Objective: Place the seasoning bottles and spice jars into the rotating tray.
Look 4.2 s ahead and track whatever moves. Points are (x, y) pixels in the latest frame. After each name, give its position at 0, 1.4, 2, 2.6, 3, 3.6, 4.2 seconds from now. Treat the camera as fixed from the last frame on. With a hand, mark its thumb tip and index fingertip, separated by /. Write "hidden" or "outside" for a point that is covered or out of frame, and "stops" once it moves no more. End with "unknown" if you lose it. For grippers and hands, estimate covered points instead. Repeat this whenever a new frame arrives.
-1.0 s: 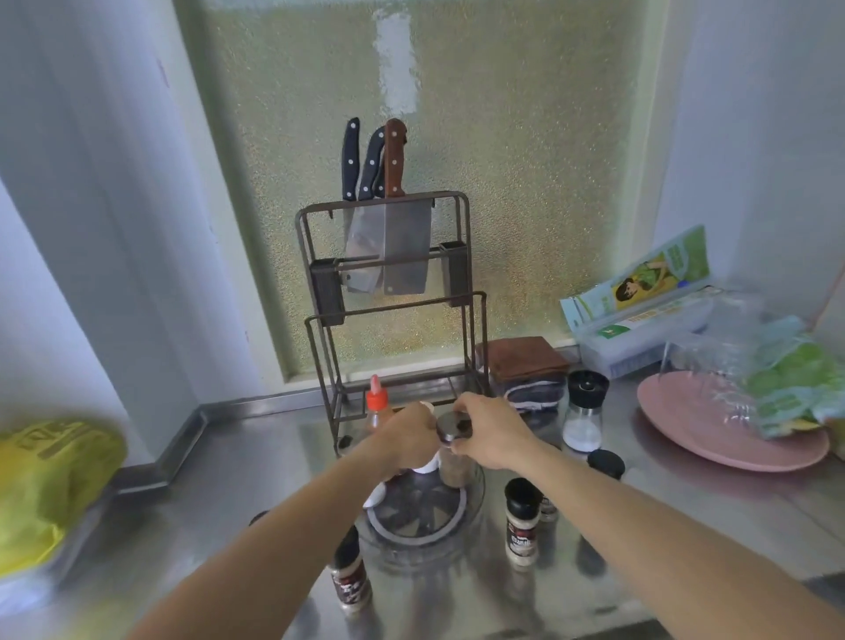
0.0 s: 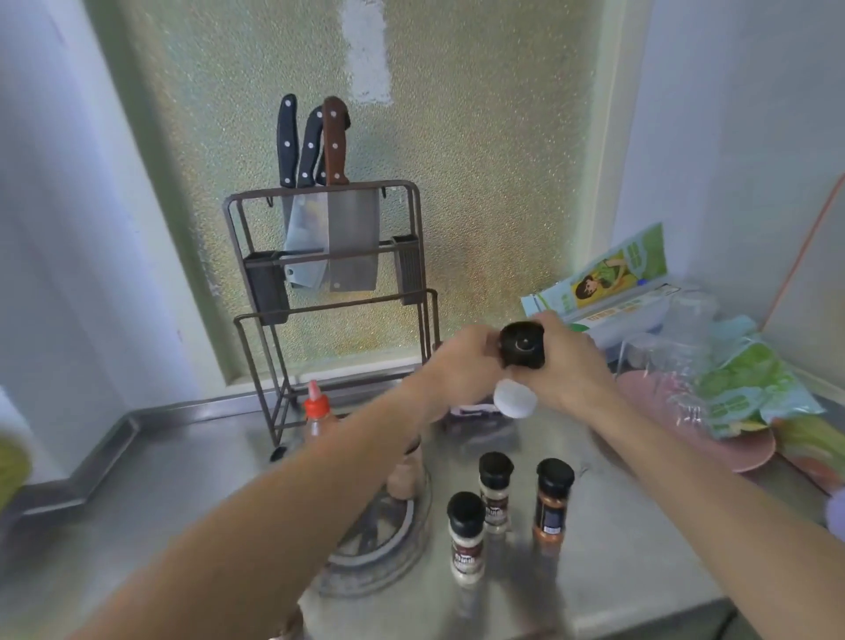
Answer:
salt grinder with black top: (519, 369) (221, 555) stops
black-capped spice jar with red label: (287, 625) (287, 625) (304, 527) (317, 501) (287, 516) stops
black-capped spice jar with dark label: outside outside outside outside outside (227, 512) (343, 496)
left hand: (485, 376)/(506, 367) (204, 531)/(230, 496) (290, 508)/(307, 476) (321, 460)/(325, 462) (162, 513)/(183, 498) (291, 424)/(278, 424) (352, 457)/(360, 448)
right hand: (505, 373)/(524, 334) (257, 565)/(271, 524) (301, 516)/(308, 458) (328, 469)/(333, 447) (221, 544)/(219, 500) (287, 457)/(296, 410) (352, 467)/(368, 440)

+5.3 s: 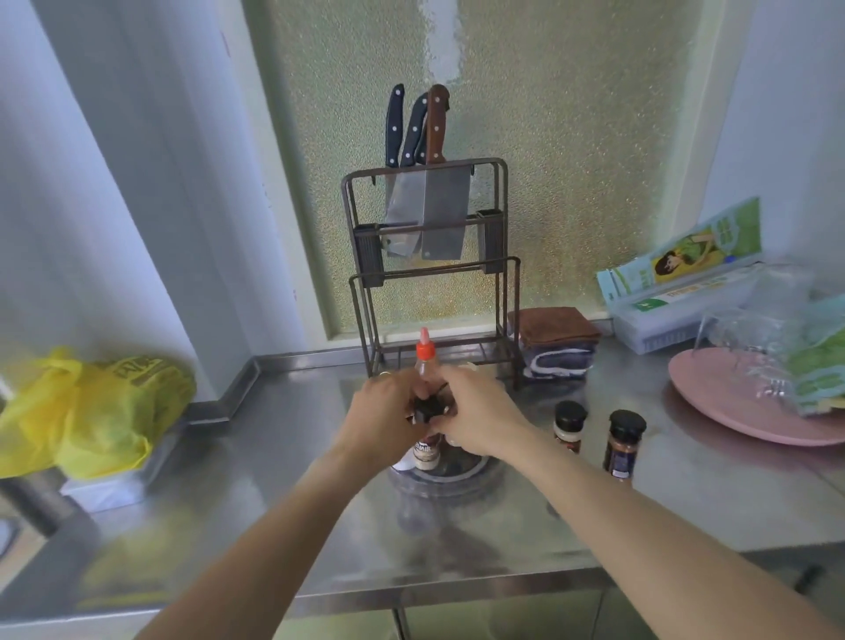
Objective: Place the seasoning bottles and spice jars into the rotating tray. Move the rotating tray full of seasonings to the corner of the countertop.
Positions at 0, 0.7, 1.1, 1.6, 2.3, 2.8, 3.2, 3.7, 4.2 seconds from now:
glass shaker with metal lid: (476, 409) (476, 409) (476, 409) (476, 409) (476, 409) (476, 409) (476, 409) (476, 409) (445, 390)
salt grinder with black top: (388, 418) (388, 418) (388, 418) (388, 418) (388, 418) (388, 418) (388, 418) (388, 418) (354, 393)
black-capped spice jar with red label: (421, 402) (421, 402) (421, 402) (421, 402) (421, 402) (421, 402) (421, 402) (421, 402) (384, 377)
black-capped spice jar with dark label: hidden (451, 402) (451, 402) (451, 402) (451, 402) (451, 402) (451, 402) (451, 402) (416, 382)
black-capped jar of pale spice: (428, 434) (408, 447) (408, 447) (408, 447) (408, 447) (408, 447) (408, 447) (408, 447) (378, 431)
black-capped spice jar with brown label: (568, 429) (568, 429) (534, 425) (438, 434) (436, 426) (436, 426) (436, 426) (436, 426) (412, 422)
black-capped jar of orange spice: (622, 446) (622, 446) (622, 446) (622, 446) (620, 448) (463, 435) (457, 454) (463, 450) (449, 450)
clear round rotating tray: (446, 470) (446, 470) (446, 470) (446, 470) (446, 470) (446, 470) (446, 470) (442, 464) (422, 460)
squeeze bottle with red nozzle: (425, 359) (425, 359) (425, 359) (425, 359) (425, 359) (425, 359) (425, 359) (425, 359) (407, 358)
small white bottle with cream cap: (454, 383) (454, 383) (454, 383) (454, 383) (454, 383) (454, 383) (454, 383) (454, 383) (422, 356)
left hand: (433, 427)/(425, 402) (517, 443)/(531, 417) (509, 426)/(517, 392) (405, 413)/(434, 406) (611, 471)/(601, 434) (444, 456)/(464, 421) (427, 471)/(441, 450) (397, 462)/(387, 448) (377, 466)/(387, 443)
right hand: (432, 424)/(426, 383) (565, 413)/(557, 379) (538, 419)/(524, 390) (445, 413)/(437, 381) (617, 437)/(616, 420) (455, 422)/(463, 390) (458, 452)/(461, 407) (491, 447)/(490, 425) (489, 446)/(479, 419)

